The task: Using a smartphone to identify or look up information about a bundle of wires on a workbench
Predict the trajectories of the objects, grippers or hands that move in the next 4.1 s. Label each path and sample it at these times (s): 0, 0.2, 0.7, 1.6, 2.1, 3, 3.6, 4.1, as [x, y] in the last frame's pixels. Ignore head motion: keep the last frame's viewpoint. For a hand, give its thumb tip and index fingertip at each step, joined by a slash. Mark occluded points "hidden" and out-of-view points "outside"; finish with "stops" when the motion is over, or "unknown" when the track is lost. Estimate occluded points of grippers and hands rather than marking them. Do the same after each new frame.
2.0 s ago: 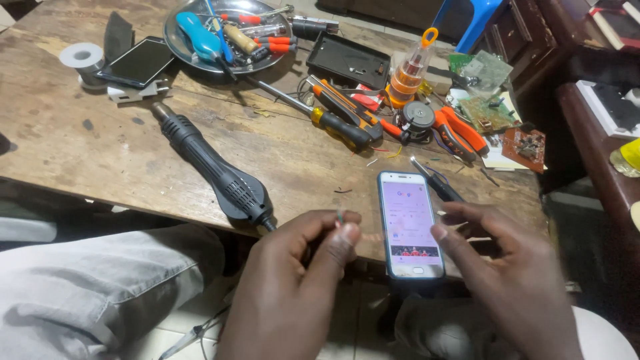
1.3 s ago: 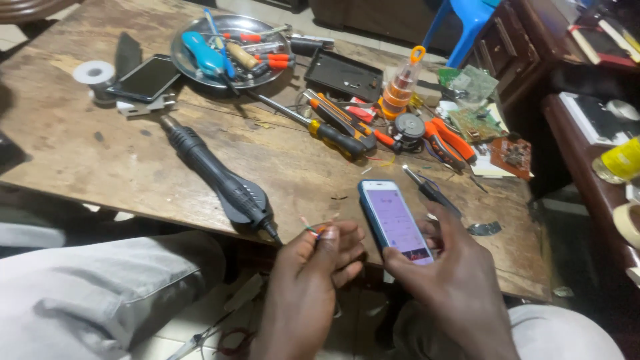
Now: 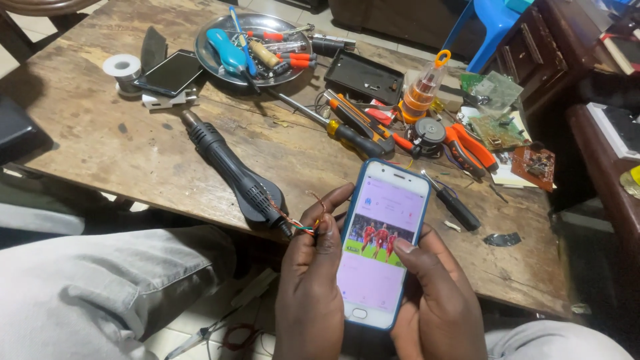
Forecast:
white smartphone in blue case: [382, 244] [376, 243] [387, 248] [378, 233] [393, 228] [463, 227] [499, 219] [465, 223]
bundle of colored wires: [306, 228] [300, 226] [313, 231] [298, 215] [280, 208] [355, 245] hidden hidden
left hand: [330, 217]/[352, 189] [324, 215]/[345, 188] [338, 221]/[359, 191] [320, 203]/[342, 178] [303, 197]/[331, 189] [355, 261]/[358, 241] [290, 267]/[296, 262] [288, 104]/[283, 138]
right hand: [402, 243]/[386, 213] [368, 278]/[384, 221] [418, 243]/[396, 207] [396, 291]/[383, 204] [394, 308]/[389, 195] [497, 221]/[464, 192] [536, 218]/[506, 181] [502, 213]/[468, 188]

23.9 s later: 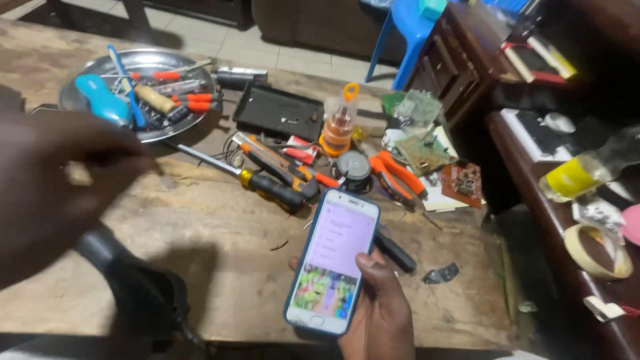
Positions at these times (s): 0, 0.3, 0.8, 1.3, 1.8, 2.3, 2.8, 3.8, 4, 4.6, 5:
small yellowish scrap: [184, 181] [183, 184] [194, 185] [207, 187] [225, 189] [229, 212] [237, 212] [216, 197] [211, 195] [200, 192] [197, 172]
left hand: [152, 163]/[150, 166] [163, 192]/[187, 176] [169, 180]/[201, 169] [229, 190]/[221, 214] [230, 183]/[220, 233] [227, 203]/[246, 188] [234, 207]/[246, 199] [208, 194]/[208, 227] [201, 199]/[207, 223] [185, 198]/[209, 207] [183, 183]/[224, 167]

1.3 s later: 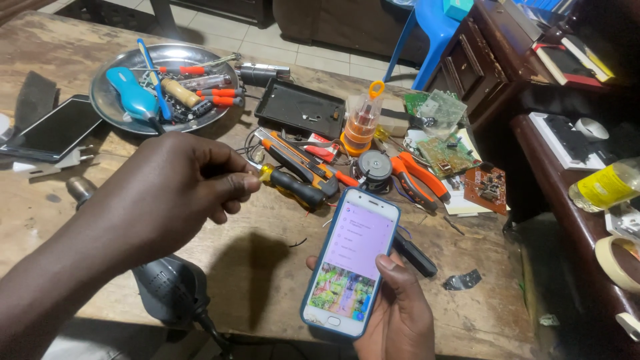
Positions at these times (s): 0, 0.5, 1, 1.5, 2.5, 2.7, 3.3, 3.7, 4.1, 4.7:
small yellowish scrap: [236, 179] [256, 181] [258, 204] [266, 205] [248, 189] [243, 187] [233, 184] [230, 165] [228, 171] [242, 185]
left hand: [257, 183]/[249, 207] [260, 176]/[249, 225] [257, 195]/[275, 182] [264, 199]/[275, 192] [239, 186]/[239, 219] [233, 190]/[238, 214] [218, 189]/[240, 198] [216, 174]/[254, 160] [230, 175]/[255, 189] [227, 187]/[258, 221]

